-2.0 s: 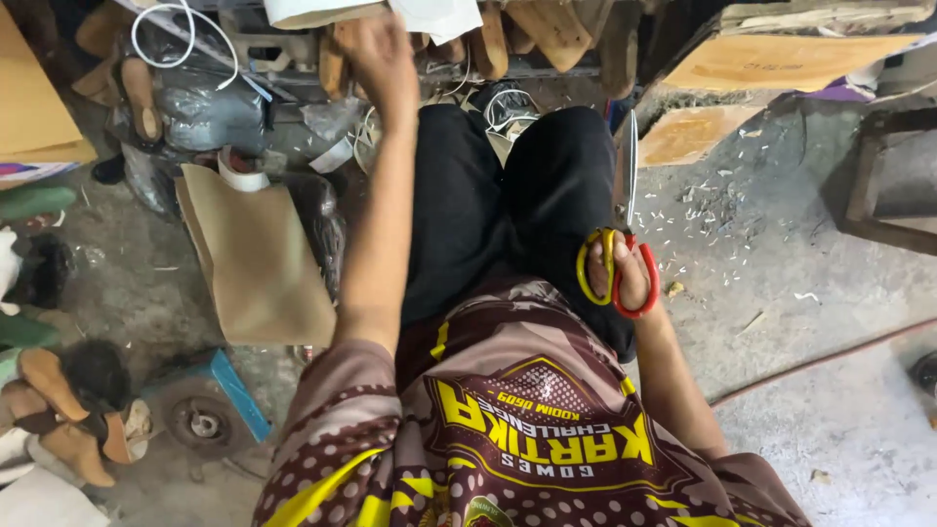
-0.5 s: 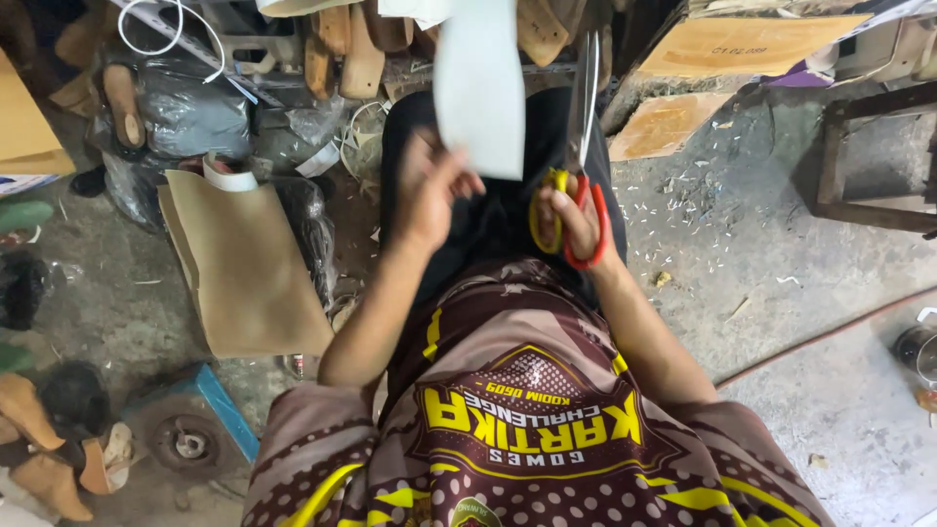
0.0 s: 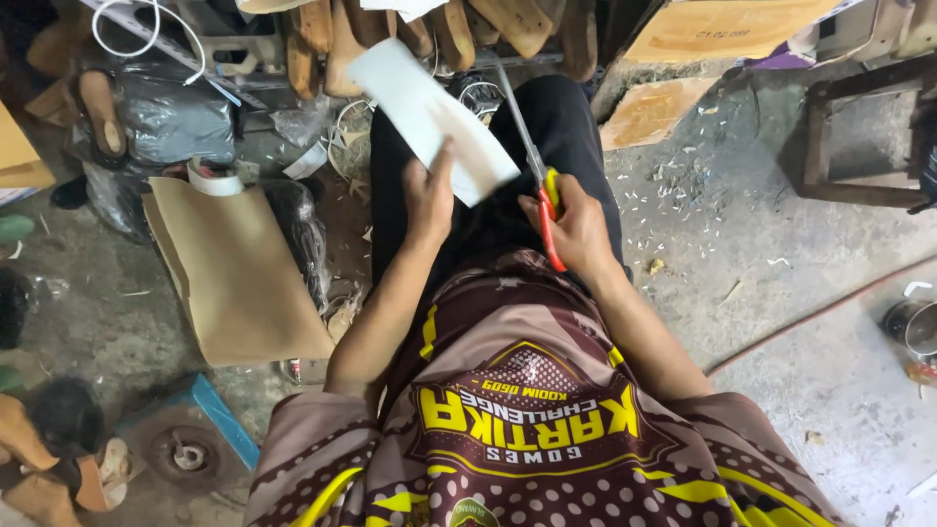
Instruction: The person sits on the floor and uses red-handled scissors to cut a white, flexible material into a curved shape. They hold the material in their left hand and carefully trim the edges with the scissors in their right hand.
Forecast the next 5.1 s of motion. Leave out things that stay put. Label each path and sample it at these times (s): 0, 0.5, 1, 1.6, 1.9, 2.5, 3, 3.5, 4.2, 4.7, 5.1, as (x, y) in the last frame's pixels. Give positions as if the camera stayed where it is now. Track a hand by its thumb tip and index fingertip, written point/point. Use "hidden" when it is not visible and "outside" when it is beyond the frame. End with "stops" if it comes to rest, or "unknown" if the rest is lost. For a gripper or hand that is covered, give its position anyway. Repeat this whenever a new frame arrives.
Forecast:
scissors with red and yellow handles: (539, 179) (505, 191) (577, 154) (583, 114) (593, 132) (545, 187) (554, 178) (557, 176) (562, 181) (562, 190) (566, 197)
white insole-shaped sheet: (433, 122) (465, 137) (487, 124) (521, 140) (443, 73) (440, 46) (442, 81) (440, 102) (442, 105) (442, 76) (449, 74)
left hand: (459, 144)/(467, 159) (483, 155)/(471, 175) (487, 159)/(485, 152) (514, 189)/(501, 185) (454, 106)/(454, 120) (515, 98)/(503, 87) (521, 113)/(505, 102) (527, 130)/(500, 102) (525, 135)/(520, 115) (507, 124)/(502, 101) (514, 129)/(515, 130)
right hand: (526, 209)/(543, 195) (514, 212)/(531, 179) (569, 172)/(553, 174) (538, 141)/(560, 135) (581, 154)/(563, 169) (545, 211)/(524, 224) (553, 203)/(522, 211) (557, 202)/(524, 208) (568, 205)/(534, 215) (566, 214)/(546, 235) (573, 223)/(546, 234)

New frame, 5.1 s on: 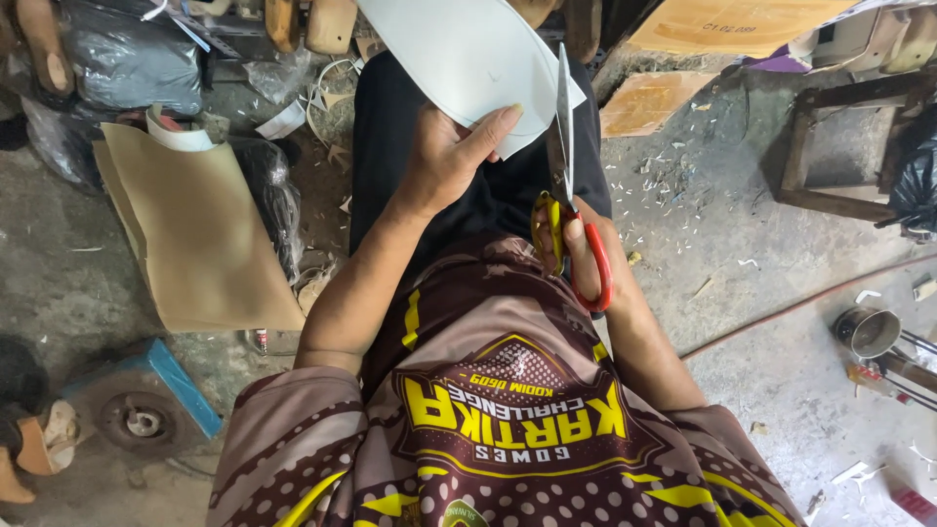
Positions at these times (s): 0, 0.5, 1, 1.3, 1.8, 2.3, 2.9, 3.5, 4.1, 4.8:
scissors with red and yellow handles: (565, 193) (566, 194) (566, 198) (569, 200) (572, 213) stops
white insole-shaped sheet: (451, 47) (451, 50) (454, 51) (456, 54) (460, 60) (477, 71) (493, 85) (497, 93) stops
left hand: (516, 115)/(516, 117) (518, 122)/(517, 121) (513, 123)/(512, 125) (508, 126)/(499, 136) (475, 69)/(483, 61) (499, 89)/(506, 85) (511, 107)/(519, 106) (513, 116)/(524, 109) (490, 66)/(491, 42) (496, 85)/(488, 63)
right hand: (571, 223)/(539, 229) (574, 223)/(540, 228) (570, 226)/(549, 244) (566, 229)/(556, 244) (570, 245)/(559, 251) (575, 241)/(559, 251) (577, 242)/(559, 246) (578, 243)/(564, 252) stops

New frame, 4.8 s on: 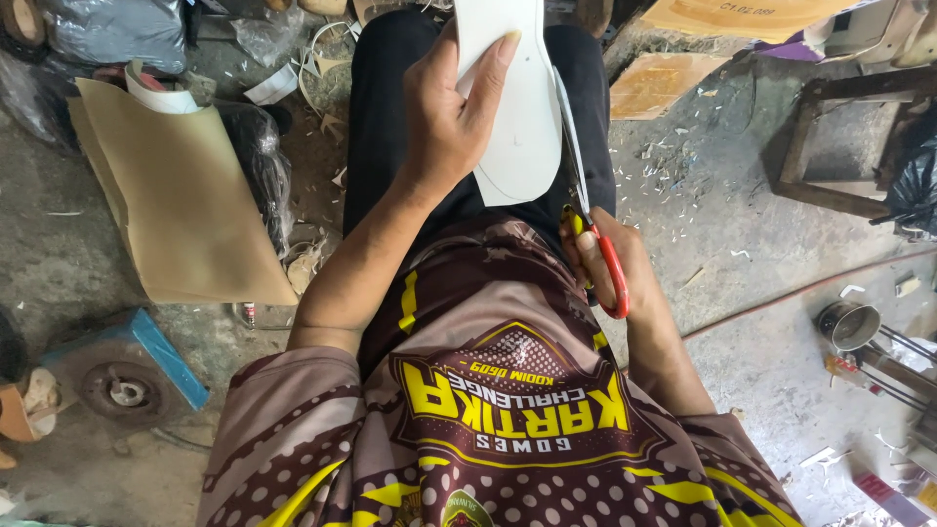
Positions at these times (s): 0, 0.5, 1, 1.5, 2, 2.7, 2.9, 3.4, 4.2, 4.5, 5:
white insole-shaped sheet: (505, 70) (506, 77) (512, 86) (512, 94) (516, 101) (526, 114) (525, 115) (529, 120) (546, 129) (546, 130) (535, 125)
left hand: (510, 56)/(502, 31) (512, 63)/(510, 31) (516, 74)/(513, 46) (520, 81)/(519, 57) (524, 88)/(525, 65) (522, 62)/(516, 62) (521, 62)/(514, 68) (526, 74)/(522, 69) (543, 108)/(526, 127) (548, 113)/(531, 132) (536, 80)/(529, 81)
right hand: (580, 236)/(564, 243) (582, 239)/(565, 243) (582, 236)/(569, 240) (575, 233)/(570, 242) (573, 228)/(572, 242) (576, 232)/(575, 254) (574, 230)/(574, 253) (570, 228)/(567, 251) (572, 218)/(565, 245) stops

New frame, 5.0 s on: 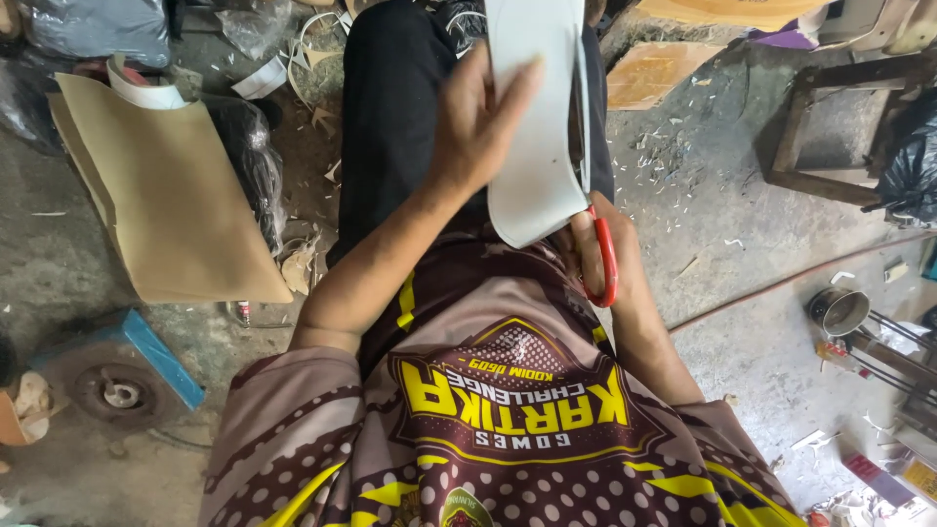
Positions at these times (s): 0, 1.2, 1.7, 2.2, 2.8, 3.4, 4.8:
scissors with red and yellow handles: (587, 190) (582, 191) (591, 187) (595, 185) (611, 175) (613, 180) (613, 186)
white insole-shaped sheet: (536, 117) (541, 146) (549, 154) (546, 157) (538, 154) (495, 167) (483, 172)
left hand: (537, 70)/(528, 72) (544, 80)/(540, 54) (563, 93)/(559, 77) (563, 88)/(558, 69) (580, 93)/(589, 72) (561, 110)/(563, 109) (556, 116)/(548, 122)
right hand: (572, 211)/(571, 240) (572, 214)/(582, 237) (586, 213)/(578, 225) (591, 211)/(596, 231) (613, 205)/(576, 196) (615, 221)/(597, 221) (614, 219)/(606, 225)

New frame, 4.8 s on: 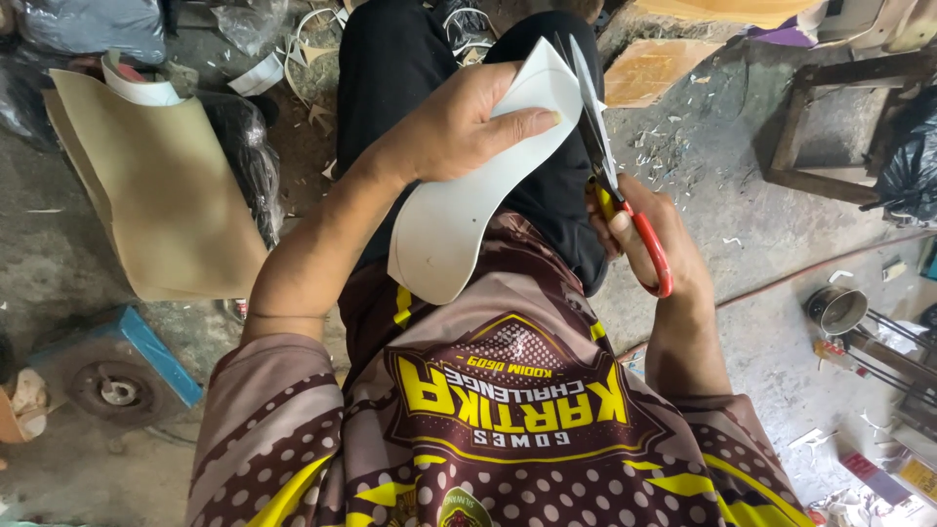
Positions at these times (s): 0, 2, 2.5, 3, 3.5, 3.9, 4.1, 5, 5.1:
scissors with red and yellow handles: (611, 186) (618, 141) (599, 156) (603, 158) (600, 163) (604, 171) (605, 175) (595, 184) (595, 185)
white insole-shaped sheet: (480, 173) (508, 15) (490, 34) (490, 42) (480, 38) (480, 46) (479, 44) (509, 39) (508, 39)
left hand: (553, 117)/(545, 122) (517, 88)/(537, 65) (584, 57)/(582, 70) (584, 73)/(587, 84) (567, 81)/(563, 106) (565, 98)/(545, 125) (558, 103)/(539, 123) (502, 22)/(503, 9) (501, 23)/(502, 7)
right hand: (612, 219)/(604, 225) (623, 158)/(577, 162) (600, 182)/(554, 172) (605, 184)/(561, 174) (601, 196)/(570, 189) (606, 205)/(572, 196) (605, 212)/(576, 202) (594, 210)/(571, 217) (592, 211)/(574, 221)

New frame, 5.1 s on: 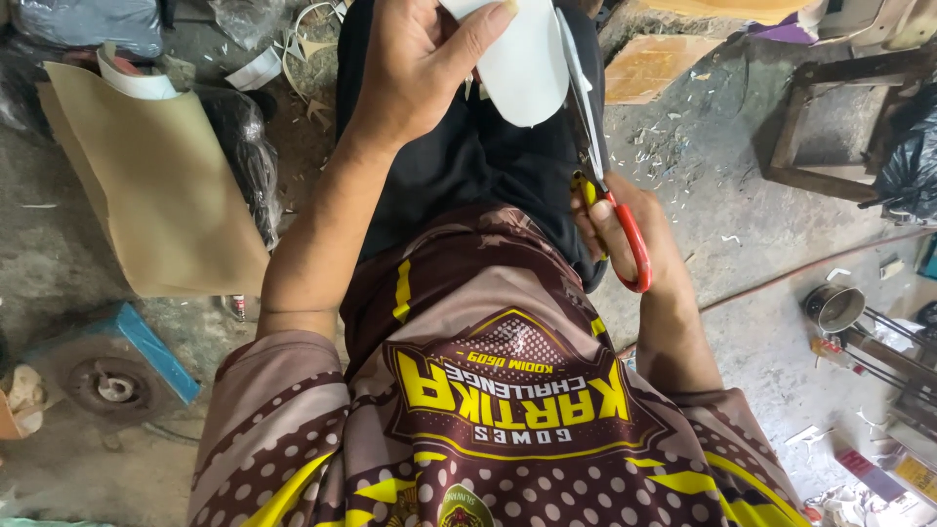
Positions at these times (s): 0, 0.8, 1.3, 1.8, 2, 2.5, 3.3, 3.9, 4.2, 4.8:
white insole-shaped sheet: (511, 29) (512, 39) (511, 40) (518, 39) (518, 38) (524, 51) (534, 68) (533, 84) (529, 73) (536, 86)
left hand: (504, 12)/outside (524, 54)/(504, 62) (523, 57)/(506, 65) (497, 19)/(497, 30) (498, 17)/(494, 37) (514, 51)/(500, 82) (530, 83)/(516, 109) (535, 105)/(521, 128) (514, 27)/(505, 36) (541, 51)/(541, 71)

